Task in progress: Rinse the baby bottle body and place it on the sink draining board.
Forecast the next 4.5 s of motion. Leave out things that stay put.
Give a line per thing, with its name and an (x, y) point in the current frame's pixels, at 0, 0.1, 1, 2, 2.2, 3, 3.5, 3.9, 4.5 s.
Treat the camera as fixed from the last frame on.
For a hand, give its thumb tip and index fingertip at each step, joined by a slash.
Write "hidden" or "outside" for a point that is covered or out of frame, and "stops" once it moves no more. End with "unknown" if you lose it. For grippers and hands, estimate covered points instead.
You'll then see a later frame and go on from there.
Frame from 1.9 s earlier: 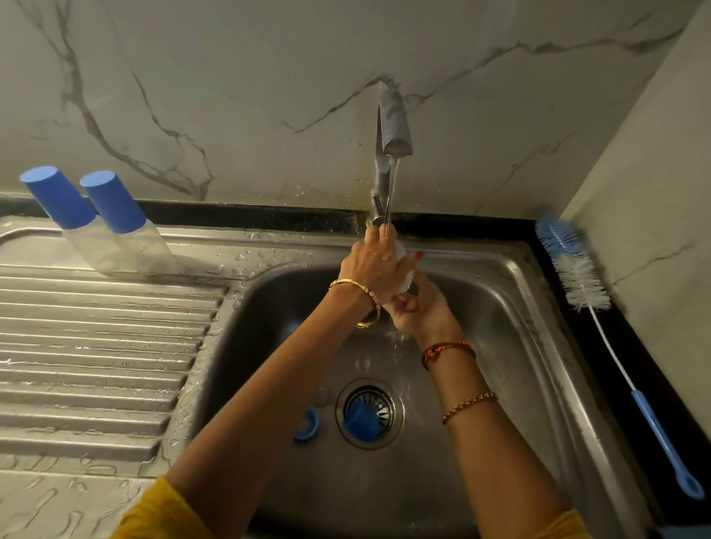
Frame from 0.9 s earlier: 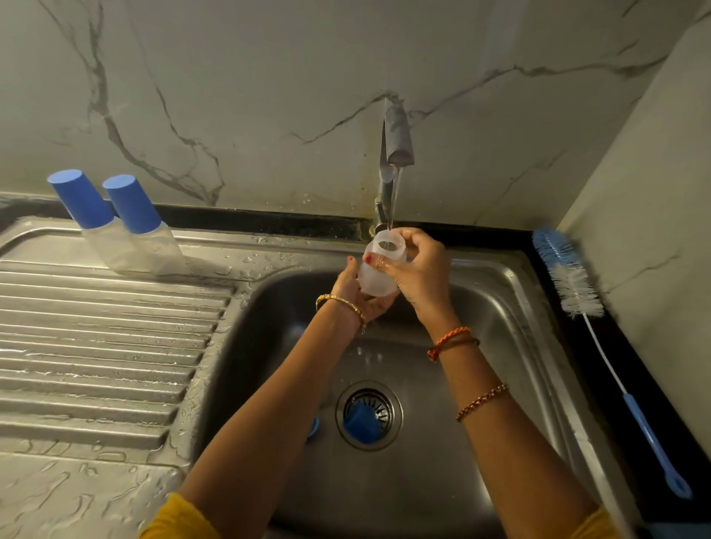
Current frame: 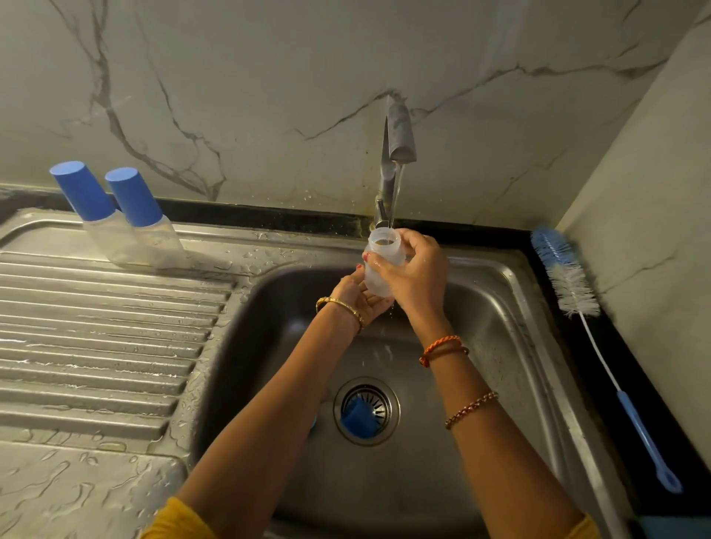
clear baby bottle body: (383, 262) (387, 266) (401, 262) (397, 291) (399, 301) (301, 370) outside outside outside
left hand: (369, 262)/(386, 273) (367, 263)/(384, 277) (412, 254)/(383, 235) (410, 283)/(388, 257) (387, 287)/(377, 275) (287, 345)/(294, 336) outside outside outside
right hand: (367, 247)/(395, 225) (373, 245)/(401, 227) (411, 267)/(402, 268) (413, 269)/(402, 291) (419, 278)/(403, 296) (321, 344)/(307, 375) outside outside outside

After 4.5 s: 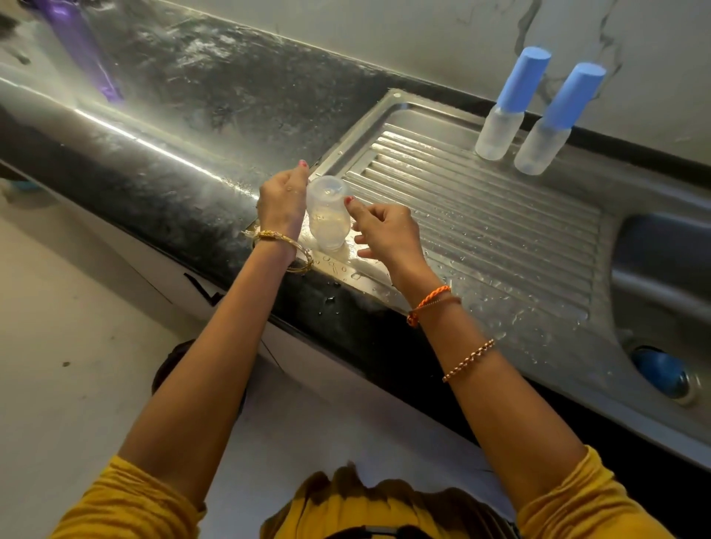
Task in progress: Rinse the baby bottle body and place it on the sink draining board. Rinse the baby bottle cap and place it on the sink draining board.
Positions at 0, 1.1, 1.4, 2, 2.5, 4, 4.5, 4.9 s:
blue bottle screw ring cap: (616, 355) (616, 355) (616, 355) outside outside outside outside outside
left hand: (306, 161)/(314, 184) (684, 322)/(695, 311) (628, 325)/(618, 320) (671, 282)/(662, 282) outside outside outside outside
right hand: (344, 192)/(348, 223) outside (642, 364)/(622, 347) outside outside outside outside outside

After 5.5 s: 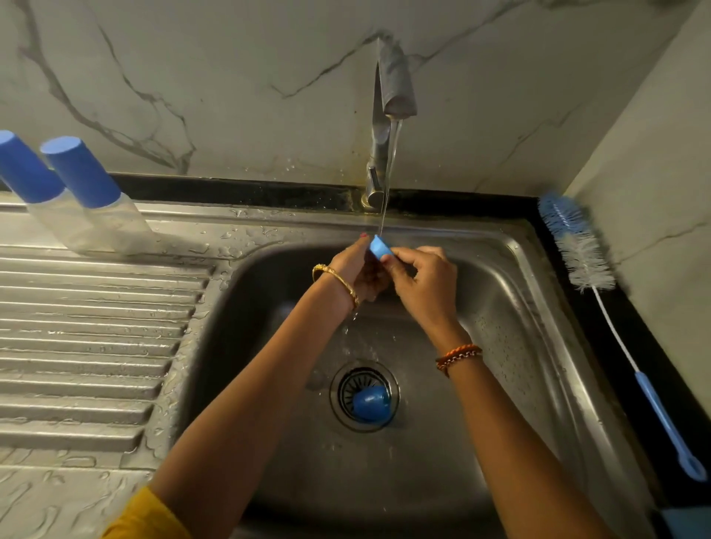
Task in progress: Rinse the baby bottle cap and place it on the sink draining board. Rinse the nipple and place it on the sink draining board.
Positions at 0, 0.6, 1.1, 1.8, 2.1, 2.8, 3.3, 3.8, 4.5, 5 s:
blue bottle screw ring cap: (380, 249) (374, 260) (369, 256) (387, 259) (374, 244) (410, 215) (415, 279) (343, 345) outside outside
left hand: (373, 236)/(389, 251) (358, 250)/(384, 262) (359, 245)/(371, 259) (372, 262)/(375, 248) (363, 256)/(362, 249) (366, 248)/(378, 254) (351, 298)/(360, 297) (328, 353)/(331, 338) outside outside
right hand: (385, 254)/(388, 245) (380, 275)/(370, 271) (372, 237)/(363, 242) (395, 261)/(392, 236) (381, 233)/(375, 235) (413, 222)/(410, 211) (412, 289)/(414, 281) (330, 343)/(340, 327) outside outside

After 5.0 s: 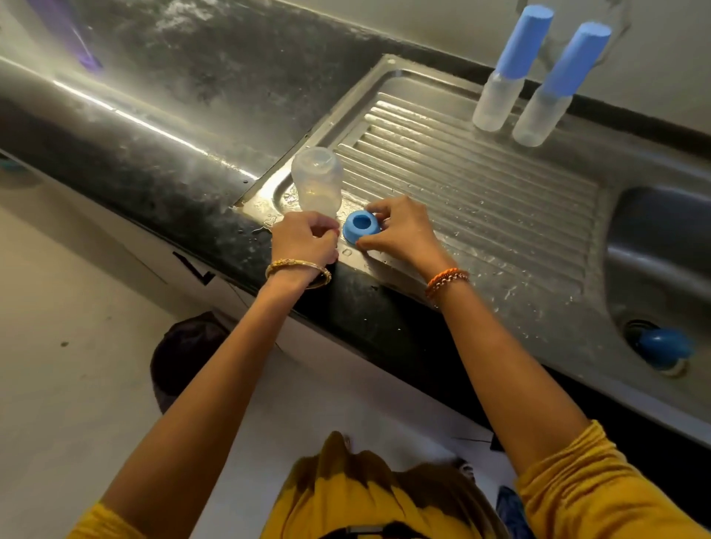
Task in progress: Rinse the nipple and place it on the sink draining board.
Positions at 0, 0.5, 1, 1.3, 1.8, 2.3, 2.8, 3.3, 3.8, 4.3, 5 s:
clear silicone bottle nipple: hidden hidden hidden hidden (641, 293) outside outside outside outside outside outside
left hand: (332, 231)/(335, 223) (430, 225)/(431, 215) (684, 292)/(683, 282) (650, 304)/(635, 295) (624, 285)/(607, 274) outside outside outside outside outside outside
right hand: (354, 243)/(360, 219) (466, 216)/(478, 202) (708, 290)/outside (668, 328)/(648, 308) (638, 295)/(633, 291) outside outside outside outside outside outside

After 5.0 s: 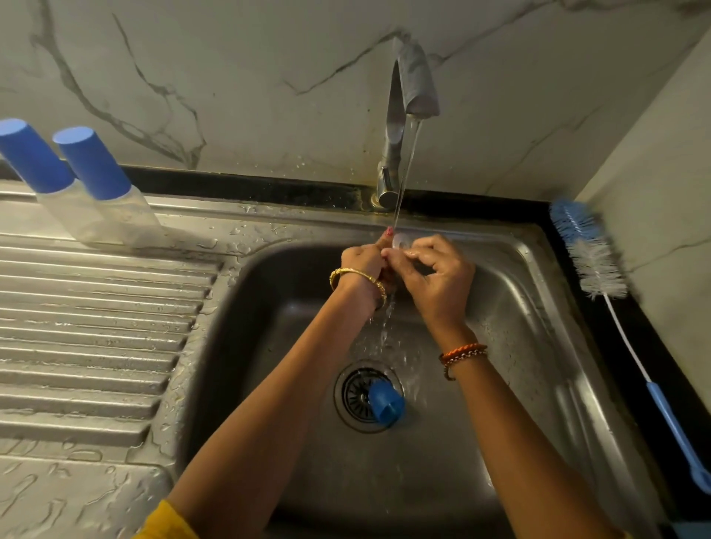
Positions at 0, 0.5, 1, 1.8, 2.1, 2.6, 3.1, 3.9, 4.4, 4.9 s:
clear silicone bottle nipple: (400, 242) (394, 233) (383, 232) (399, 249) (385, 237) (409, 205) (395, 264) (382, 239) (397, 296) (411, 264)
left hand: (390, 235)/(395, 249) (387, 235)/(392, 233) (375, 214)/(378, 240) (387, 250)/(386, 235) (377, 261)/(383, 247) (358, 270)/(370, 256) (369, 258)/(376, 252) (368, 254)/(374, 238) (368, 309)/(372, 297) (364, 310)/(368, 301)
right hand: (388, 239)/(397, 249) (398, 241)/(395, 233) (375, 231)/(386, 229) (405, 240)/(388, 244) (375, 237)/(388, 217) (389, 204)/(399, 192) (399, 252)/(389, 259) (376, 243)/(381, 223) (385, 300)/(394, 290) (402, 286)/(401, 267)

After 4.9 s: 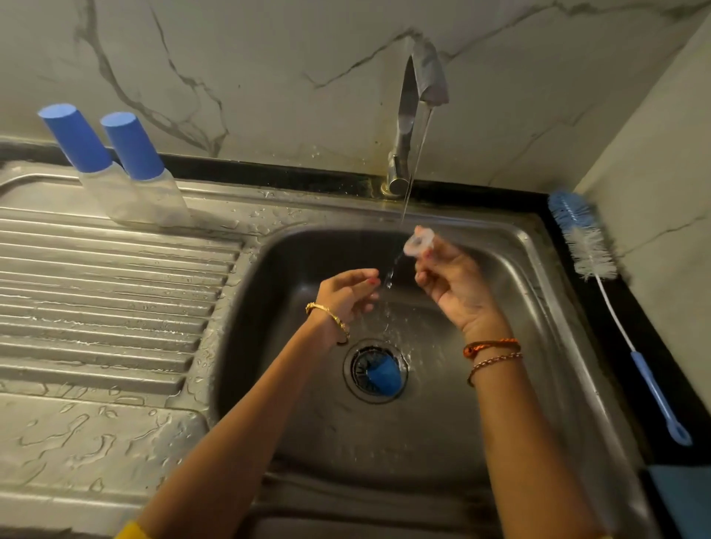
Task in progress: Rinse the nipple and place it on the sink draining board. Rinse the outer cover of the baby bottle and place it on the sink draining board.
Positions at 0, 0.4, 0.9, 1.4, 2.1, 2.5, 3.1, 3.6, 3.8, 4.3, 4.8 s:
clear silicone bottle nipple: (419, 242) (396, 292) (401, 311) (378, 315) (6, 394) outside outside outside outside hidden hidden
blue bottle outer cover: (383, 373) (383, 373) (383, 373) (383, 373) (383, 373) (383, 373) (383, 373) (383, 373) (383, 373) (380, 341) (382, 278)
left hand: (375, 285)/(379, 276) (360, 330)/(363, 325) (355, 329)/(359, 327) (340, 306)/(344, 299) outside outside (16, 365)/(37, 347) (332, 355)/(341, 334) (359, 344)/(365, 330) (355, 357)/(357, 348) (355, 276)/(356, 271)
right hand: (411, 261)/(411, 244) (383, 301)/(387, 287) (395, 312)/(402, 326) (366, 326)/(381, 306) outside outside (106, 360)/(88, 374) (367, 354)/(370, 333) (391, 360)/(394, 335) (373, 349)/(383, 340) (372, 286)/(384, 274)

